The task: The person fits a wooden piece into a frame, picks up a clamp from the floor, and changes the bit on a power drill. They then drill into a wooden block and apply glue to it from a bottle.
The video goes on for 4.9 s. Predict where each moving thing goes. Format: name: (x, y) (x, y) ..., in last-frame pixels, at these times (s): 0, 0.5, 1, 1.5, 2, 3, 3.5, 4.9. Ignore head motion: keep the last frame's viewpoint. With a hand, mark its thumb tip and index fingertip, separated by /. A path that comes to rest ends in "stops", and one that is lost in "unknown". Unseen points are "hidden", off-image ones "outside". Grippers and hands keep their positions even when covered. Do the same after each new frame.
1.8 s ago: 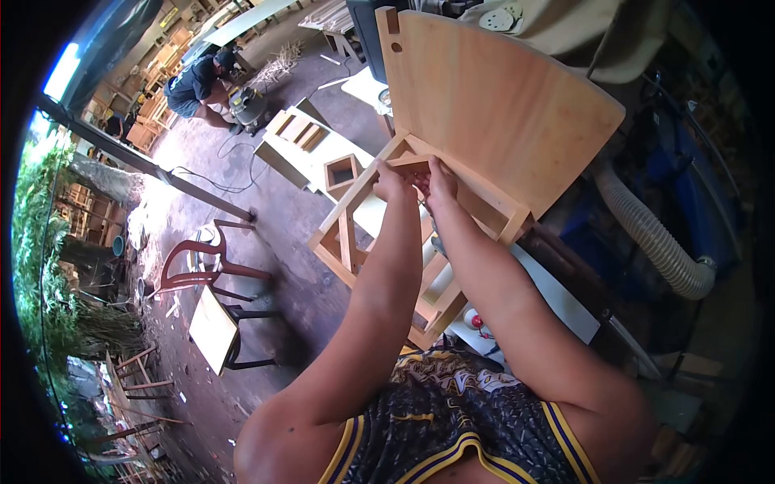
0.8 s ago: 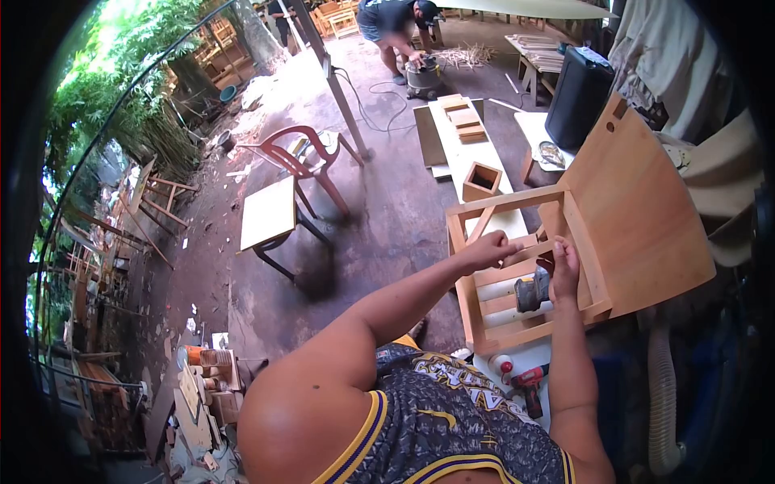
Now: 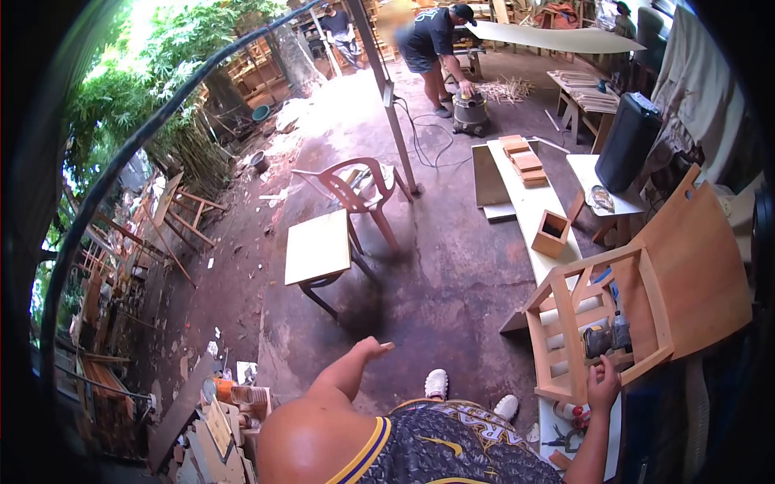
short wooden brace block: (384, 347) (361, 269) (573, 351) (558, 356) (557, 363) (551, 353) (558, 355) (569, 368)
left hand: (391, 349)/(376, 348) (373, 276)/(350, 277) (622, 354)/(615, 363) (566, 345)/(555, 346) (582, 353)/(573, 350) (574, 353)/(571, 354) (582, 355)/(574, 352) (582, 354)/(568, 354)
right hand: (594, 371)/(602, 358) (590, 377)/(595, 365) (615, 382)/(627, 359) (598, 367)/(592, 370) (595, 370)/(590, 372) (672, 458)/(679, 440) (603, 379)/(597, 371) (603, 379)/(597, 362)

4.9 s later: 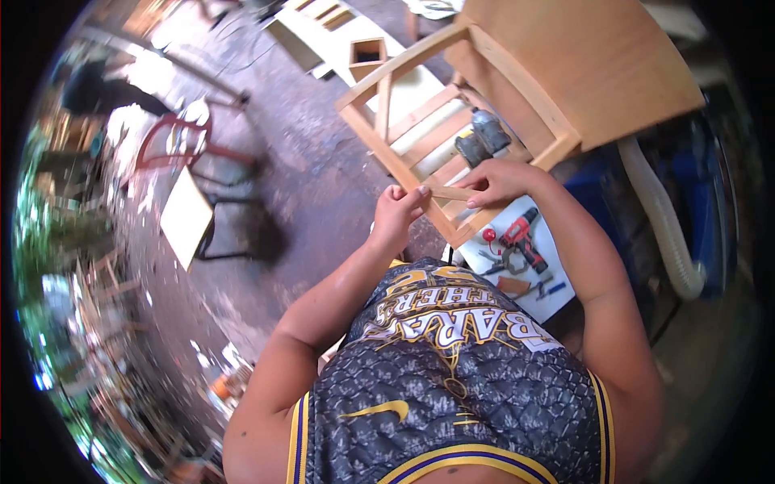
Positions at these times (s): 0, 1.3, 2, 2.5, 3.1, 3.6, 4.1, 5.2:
short wooden brace block: (451, 192) (506, 198) (506, 198) (506, 198) (506, 198) hidden hidden hidden
red cordless drill: (521, 235) (521, 235) (535, 253) (545, 305) (543, 109) (215, 142) (174, 276) (156, 221)
white glue bottle with red cap: (487, 235) (519, 238) (495, 233) (482, 231) (482, 231) hidden hidden hidden
left hand: (422, 186)/(403, 194) (546, 247)/(542, 249) (523, 224)/(522, 221) (516, 79)/(522, 70) (351, 50)/(347, 50) (189, 138)/(211, 117) (167, 276)/(175, 269) (137, 218)/(147, 198)
right hand: (473, 205)/(458, 184) (545, 243)/(549, 238) (532, 275)/(549, 259) (529, 317)/(544, 309) (503, 143)/(546, 121) (228, 145)/(206, 123) (188, 223)/(191, 221) (162, 202)/(149, 193)

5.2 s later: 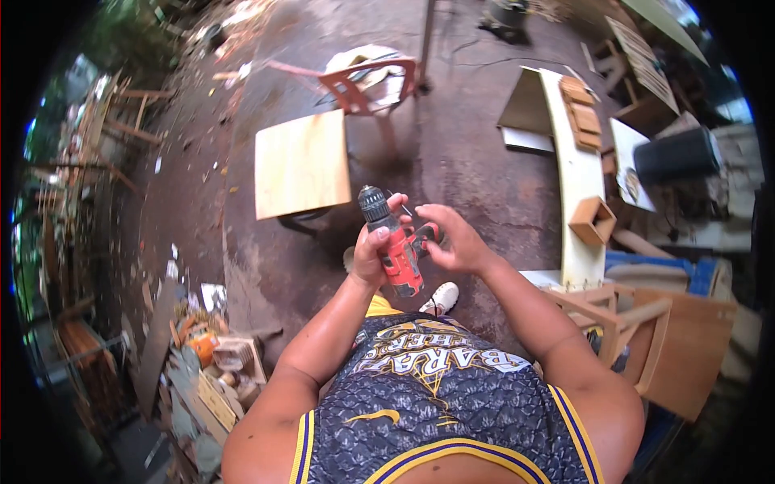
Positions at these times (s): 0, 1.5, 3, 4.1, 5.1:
red cordless drill: (395, 250) (516, 212) (521, 195) (510, 186) (504, 207)
thin metal drill bit: (407, 211) (567, 93) (564, 84) (537, 102) (537, 98)
left hand: (384, 231)/(400, 199) (566, 88)/(576, 93) (586, 113)/(584, 101) (553, 122)/(545, 127) (549, 125)/(551, 121)
right hand: (432, 241)/(425, 210) (523, 197)/(538, 182) (522, 184)/(534, 166) (533, 193)/(542, 177) (513, 194)/(513, 182)

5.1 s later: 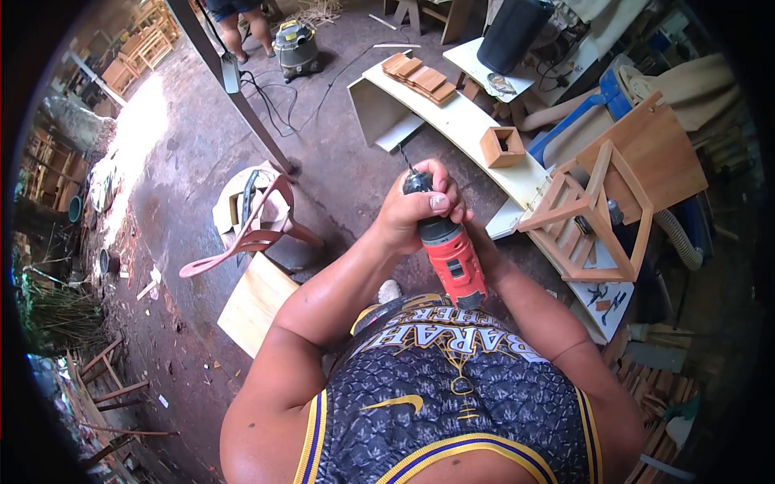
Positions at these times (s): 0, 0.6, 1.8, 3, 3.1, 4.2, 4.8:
red cordless drill: (452, 254) (462, 251) (451, 243) (459, 223) (467, 223) (659, 334) (633, 333)
thin metal drill bit: (406, 159) (399, 163) (444, 235) (449, 215) (457, 214) (668, 296) (634, 309)
left hand: (443, 202)/(438, 187) (431, 165)/(435, 179) (481, 261)/(462, 245) (485, 221)/(474, 219) (491, 220)/(481, 219) (670, 253)/(669, 250) (617, 305)/(616, 296)
right hand: (447, 232)/(438, 222) (448, 249)/(451, 234) (427, 261)/(428, 227) (456, 239)/(457, 221) (471, 244)/(470, 220) (648, 327)/(654, 323) (630, 334)/(628, 334)

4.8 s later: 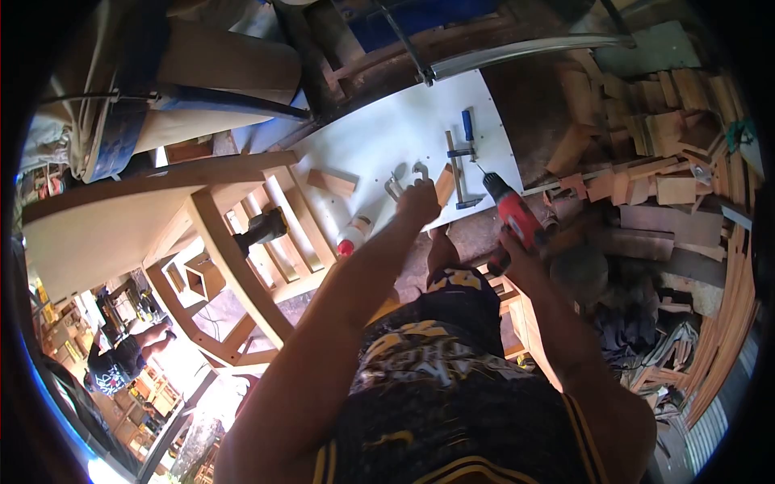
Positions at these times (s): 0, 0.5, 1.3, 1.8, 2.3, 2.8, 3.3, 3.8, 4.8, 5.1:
short wooden brace block: (331, 183) (331, 183) (331, 183) (322, 179) (446, 160) (502, 155) stops
short orange-brown wooden block: (444, 185) (431, 185) (458, 103) (452, 98) stops
red cordless drill: (516, 215) (533, 233) (539, 238) (519, 216) (527, 219) (553, 187) (539, 181) (535, 178) stops
thin metal drill bit: (480, 168) (494, 191) (503, 196) (472, 182) (487, 175) (530, 156) (522, 147) (519, 144) hidden hidden
left hand: (436, 207)/(426, 190) (434, 196)/(422, 182) (451, 97)/(446, 95) (333, 171)/(305, 187) (439, 174)/(438, 151) (499, 169)/(498, 150) (508, 173)/(500, 151) stops
right hand: (499, 242)/(505, 232) (523, 254)/(524, 248) (527, 259)/(529, 251) (520, 241)/(513, 236) (517, 245)/(519, 238) (552, 201)/(555, 185) (538, 197)/(542, 182) (535, 195)/(541, 181) (530, 190)/(542, 179) (528, 191)/(540, 180)

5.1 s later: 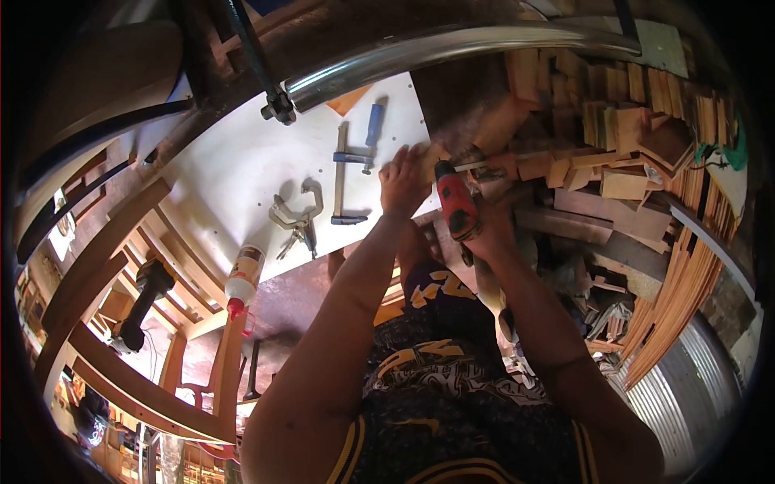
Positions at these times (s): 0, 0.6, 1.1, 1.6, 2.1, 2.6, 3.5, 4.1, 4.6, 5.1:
short wooden brace block: (427, 161) (441, 152) (441, 156) (442, 153) (442, 153) (442, 152) (442, 157) (447, 155) (416, 169) (442, 165)
red cordless drill: (457, 202) (474, 189) (475, 192) (475, 184) (475, 184) (476, 186) (464, 189) (505, 233) (517, 226) (511, 236)
left hand: (429, 185)/(421, 155) (447, 175)/(437, 147) (446, 177)/(439, 149) (444, 174)/(439, 146) (443, 173)/(439, 146) (444, 172)/(439, 147) (442, 170)/(443, 147) (443, 170)/(436, 144) (430, 178)/(388, 163) (436, 178)/(429, 163)
right hand: (452, 225)/(469, 207) (474, 209)/(486, 196) (473, 208)/(488, 194) (477, 207)/(489, 191) (476, 206)/(488, 191) (473, 204)/(481, 190) (466, 211)/(479, 197) (501, 264)/(509, 235) (514, 259)/(513, 237) (516, 255)/(508, 236)

